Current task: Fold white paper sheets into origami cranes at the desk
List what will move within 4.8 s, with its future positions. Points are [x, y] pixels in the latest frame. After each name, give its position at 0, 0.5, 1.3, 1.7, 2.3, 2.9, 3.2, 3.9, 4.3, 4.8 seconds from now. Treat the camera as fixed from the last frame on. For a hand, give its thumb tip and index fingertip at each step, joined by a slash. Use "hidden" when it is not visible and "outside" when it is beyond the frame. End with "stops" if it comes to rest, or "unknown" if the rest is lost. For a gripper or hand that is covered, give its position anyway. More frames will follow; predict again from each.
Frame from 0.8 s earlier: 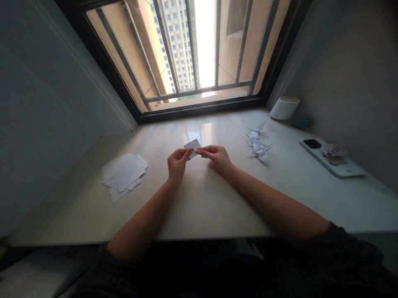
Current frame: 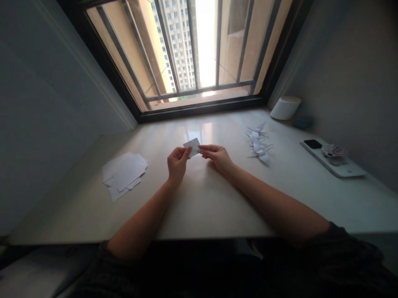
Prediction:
left hand: [191, 148]/[190, 152] [194, 150]/[189, 150] [194, 150]/[185, 153] [195, 151]/[186, 154] [191, 149]/[183, 143] [196, 153]/[190, 148] [197, 153]/[191, 148] [194, 151]/[187, 147] [194, 152]/[188, 147] [195, 152]/[190, 149]

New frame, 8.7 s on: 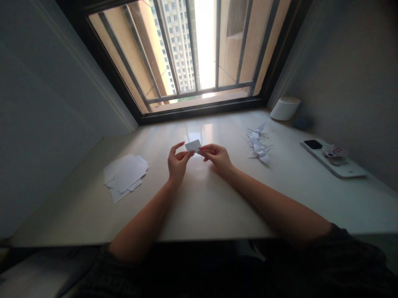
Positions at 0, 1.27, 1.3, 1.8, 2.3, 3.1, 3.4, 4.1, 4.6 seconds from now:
small folded white paper: [193, 147] [195, 147] [195, 147] [195, 148] [195, 148] [202, 157] [197, 158] [198, 152] [197, 152]
left hand: [194, 152]/[184, 143] [195, 152]/[191, 149] [195, 153]/[191, 149] [196, 153]/[192, 153] [196, 154]/[188, 146] [203, 161]/[196, 148] [194, 154]/[191, 147] [197, 153]/[196, 147] [197, 155]/[196, 149]

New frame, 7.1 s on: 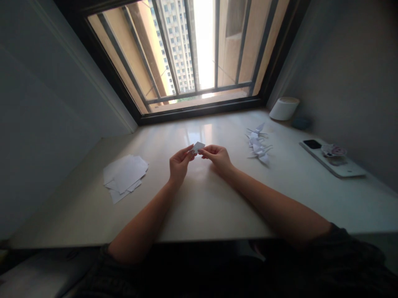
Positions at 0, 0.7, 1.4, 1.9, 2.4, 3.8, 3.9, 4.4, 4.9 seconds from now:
left hand: [194, 152]/[192, 145] [195, 153]/[192, 147] [199, 156]/[195, 149] [196, 153]/[196, 148] [199, 156]/[198, 151] [201, 156]/[202, 156] [202, 157]/[202, 157] [202, 157]/[203, 158] [202, 158]/[203, 160]
right hand: [200, 151]/[201, 152] [199, 152]/[204, 150] [200, 152]/[209, 153] [203, 149]/[210, 152] [203, 149]/[208, 151] [204, 148]/[209, 143] [204, 147]/[204, 142] [202, 150]/[201, 154] [202, 149]/[203, 156]

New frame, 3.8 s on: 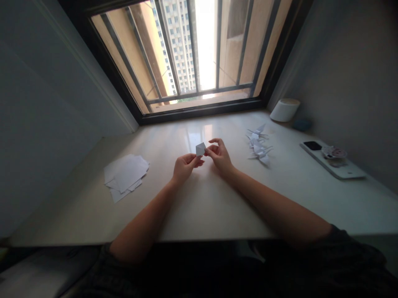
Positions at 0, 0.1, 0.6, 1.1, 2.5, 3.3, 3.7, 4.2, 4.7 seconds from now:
small folded white paper: [201, 149] [201, 150] [203, 151] [204, 152] [201, 156] [194, 152] [196, 153] [194, 152] [193, 153]
left hand: [202, 156]/[203, 157] [202, 157]/[203, 157] [203, 158]/[203, 158] [203, 158]/[203, 160] [202, 161]/[201, 164] [196, 154]/[198, 158] [197, 154]/[197, 161] [194, 152]/[197, 157] [192, 151]/[195, 154]
right hand: [205, 148]/[210, 143] [205, 147]/[205, 143] [203, 150]/[202, 154] [203, 149]/[204, 156] [199, 155]/[203, 161] [198, 154]/[199, 156] [201, 152]/[201, 158] stops

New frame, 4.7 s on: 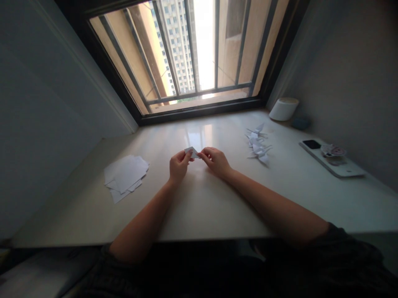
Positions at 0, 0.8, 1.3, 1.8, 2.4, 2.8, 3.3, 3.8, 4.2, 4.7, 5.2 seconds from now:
small folded white paper: [192, 153] [193, 153] [196, 152] [194, 154] [194, 152] [193, 151] [195, 154] [197, 154] [200, 157] [198, 156] [196, 153]
left hand: [192, 151]/[194, 154] [190, 150]/[195, 154] [193, 151]/[199, 156] [189, 150]/[194, 156] [189, 149]/[193, 147] [196, 153]/[193, 143] [197, 152]/[195, 146] [198, 153]/[197, 150] [203, 158]/[201, 156] [199, 155]/[200, 153] [198, 156]/[194, 149]
right hand: [198, 154]/[201, 160] [198, 155]/[197, 153] [201, 150]/[201, 150] [196, 159]/[198, 148] [199, 157]/[197, 157] [196, 157]/[198, 156] [199, 152]/[201, 155] [201, 154]/[198, 149] [202, 155]/[198, 152] [202, 153]/[201, 151] [205, 151]/[201, 149]

